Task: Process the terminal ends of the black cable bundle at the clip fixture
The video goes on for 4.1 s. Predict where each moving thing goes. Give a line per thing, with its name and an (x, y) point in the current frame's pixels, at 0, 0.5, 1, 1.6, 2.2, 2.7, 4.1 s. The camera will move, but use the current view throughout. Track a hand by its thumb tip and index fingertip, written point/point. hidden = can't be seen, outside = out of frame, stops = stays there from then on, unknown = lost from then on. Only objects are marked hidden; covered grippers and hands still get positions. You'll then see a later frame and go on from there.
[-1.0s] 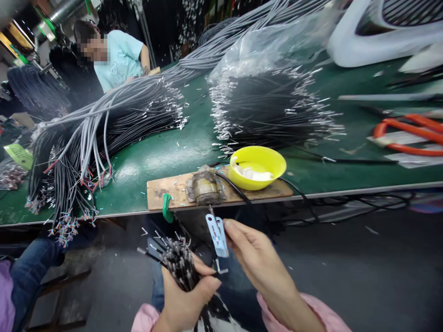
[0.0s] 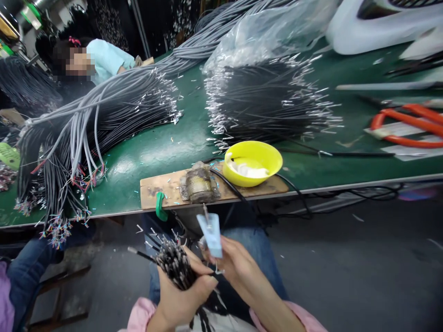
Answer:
black cable bundle: (181, 274) (198, 292) (191, 289) (188, 290) (184, 288) (186, 289) (188, 289)
left hand: (215, 274)/(209, 275) (222, 301)/(208, 283) (210, 284)/(201, 284) (210, 285)/(195, 280) (202, 280)/(192, 281) (199, 289)/(195, 292) (210, 276)/(193, 274)
right hand: (213, 234)/(207, 250) (202, 275)/(203, 279) (203, 268)/(206, 287) (201, 272)/(208, 290) (203, 265)/(210, 290) (205, 271)/(203, 288) (218, 271)/(215, 285)

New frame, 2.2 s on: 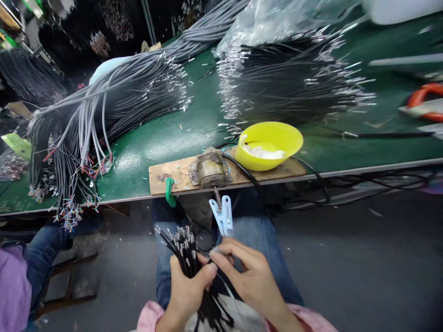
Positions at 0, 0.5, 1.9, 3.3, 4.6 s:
black cable bundle: (192, 267) (195, 268) (197, 267) (198, 257) (192, 243)
left hand: (211, 260)/(200, 262) (208, 267)/(203, 272) (220, 255)/(201, 254) (233, 261)/(221, 262) (227, 240)/(220, 247)
right hand: (212, 246)/(219, 268) (214, 251)/(212, 266) (228, 250)/(225, 262) (230, 242)/(237, 255) (230, 195)/(204, 213)

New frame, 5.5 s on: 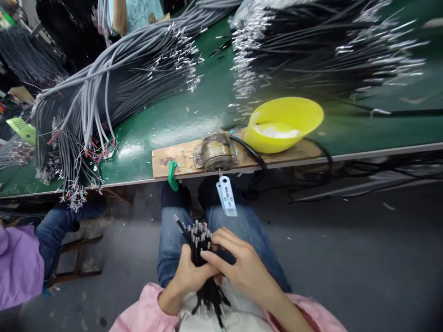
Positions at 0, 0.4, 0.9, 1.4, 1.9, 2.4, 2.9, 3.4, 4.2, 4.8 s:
black cable bundle: (201, 257) (201, 254) (197, 252) (193, 250) (195, 251) (198, 252) (193, 242) (191, 236) (185, 234) (188, 224)
left hand: (210, 247)/(214, 246) (222, 260)/(209, 253) (215, 251)/(206, 249) (214, 242)/(201, 252) (209, 241)/(208, 254) (219, 241)/(205, 250) (226, 247)/(216, 246) (217, 236)/(202, 236) (211, 229)/(203, 234) (226, 219)/(221, 235)
right hand: (203, 244)/(213, 257) (211, 234)/(225, 261) (210, 231)/(214, 247) (212, 230)/(216, 253) (214, 228)/(213, 252) (223, 229)/(226, 246) (228, 235)/(228, 237) (233, 240)/(209, 228) (227, 206)/(222, 216) (226, 173)/(209, 189)

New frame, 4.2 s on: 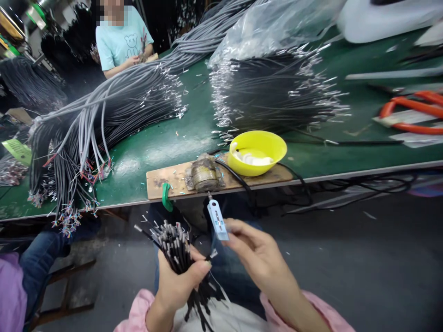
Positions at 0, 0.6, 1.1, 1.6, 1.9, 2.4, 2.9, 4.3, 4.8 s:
black cable bundle: (182, 261) (184, 249) (188, 260) (190, 265) (186, 276) (187, 296) (204, 295) (195, 270) (192, 273)
left hand: (207, 255)/(200, 260) (220, 244)/(216, 261) (222, 255)/(211, 263) (197, 249)/(189, 248) (203, 266)/(204, 271) (214, 300)/(198, 284) (248, 327)/(215, 289) (215, 259)/(206, 281) (220, 270)/(205, 270)
right hand: (219, 231)/(216, 239) (214, 200)/(202, 213) (224, 211)/(211, 227) (201, 265)/(188, 271) (215, 259)/(213, 260) (208, 278)/(212, 292) (224, 276)/(230, 306) (217, 252)/(221, 270) (218, 251)/(216, 264)

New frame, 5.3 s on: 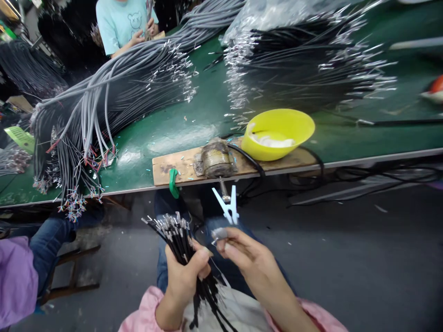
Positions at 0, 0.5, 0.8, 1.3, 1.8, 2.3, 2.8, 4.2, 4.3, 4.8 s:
black cable bundle: (188, 255) (189, 262) (191, 265) (191, 262) (189, 268) (189, 258) (192, 255) (194, 239) (191, 243) (193, 249)
left hand: (208, 246)/(198, 252) (221, 262)/(218, 265) (226, 268)/(221, 275) (223, 262)/(206, 280) (221, 272)/(221, 275) (213, 256)/(207, 255) (222, 260)/(211, 257) (230, 238)/(222, 239) (224, 236)/(216, 239) (207, 234)/(203, 230)
right hand: (215, 242)/(214, 242) (229, 249)/(230, 266) (221, 246)/(227, 266) (217, 249)/(219, 263) (226, 233)/(237, 259) (225, 246)/(228, 260) (230, 239)/(229, 238) (241, 200)/(214, 208) (238, 217)/(216, 220) (219, 242)/(211, 241)

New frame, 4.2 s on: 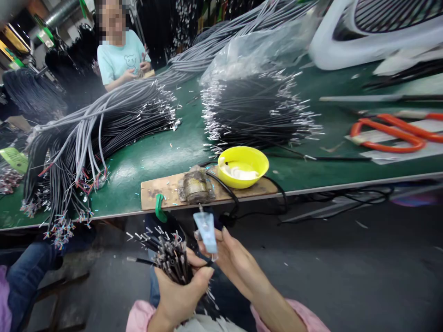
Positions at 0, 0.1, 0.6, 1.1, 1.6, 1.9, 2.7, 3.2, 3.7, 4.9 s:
black cable bundle: (179, 268) (176, 273) (182, 278) (188, 298) (200, 310) (190, 285) (186, 272) (185, 271) (181, 267) (183, 272)
left hand: (212, 267)/(205, 268) (206, 265)/(200, 268) (193, 262)/(190, 257) (195, 288)/(199, 284) (221, 318)/(217, 311) (212, 285)/(197, 278) (208, 272)/(200, 277) (212, 268)/(200, 282) (212, 274)/(200, 270) (215, 274)/(209, 275)
right hand: (219, 228)/(198, 235) (218, 245)/(201, 247) (207, 270)/(200, 268) outside/(179, 323) (209, 287)/(212, 297) (207, 265)/(213, 284) (208, 259)/(213, 272) (210, 255)/(211, 270) (207, 259)/(211, 266) (217, 252)/(217, 257)

